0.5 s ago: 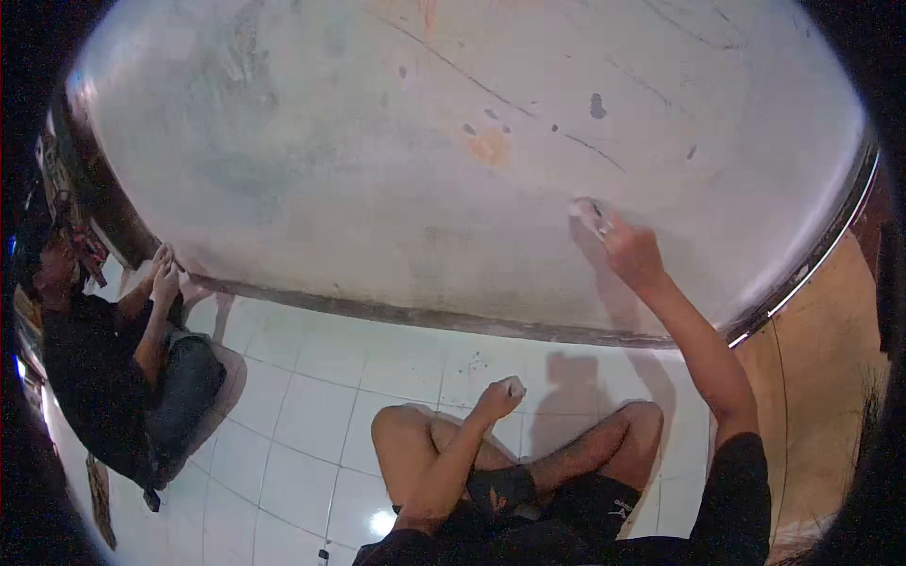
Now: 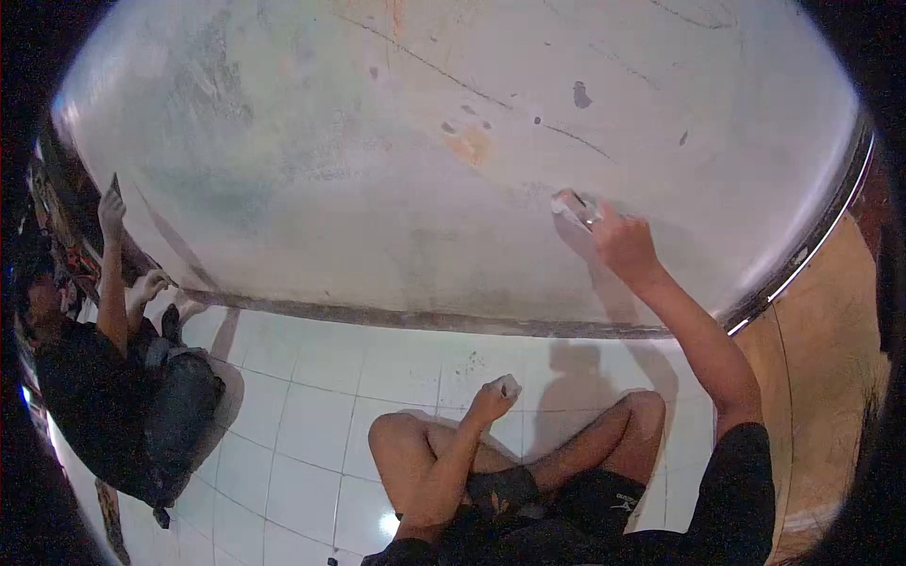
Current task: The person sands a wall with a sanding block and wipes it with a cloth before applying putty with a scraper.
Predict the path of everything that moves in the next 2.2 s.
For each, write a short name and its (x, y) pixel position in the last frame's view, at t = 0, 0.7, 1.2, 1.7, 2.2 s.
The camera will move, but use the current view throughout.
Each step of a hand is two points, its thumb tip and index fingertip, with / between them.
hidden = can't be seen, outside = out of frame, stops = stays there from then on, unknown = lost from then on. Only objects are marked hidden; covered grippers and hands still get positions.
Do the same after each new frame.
metal putty scraper: (575, 209) (535, 193) (593, 214) (551, 215) (469, 161)
right hand: (602, 233)/(578, 205) (553, 216)/(528, 182) (614, 238)/(602, 216) (562, 248)/(562, 243) (497, 198)/(492, 190)

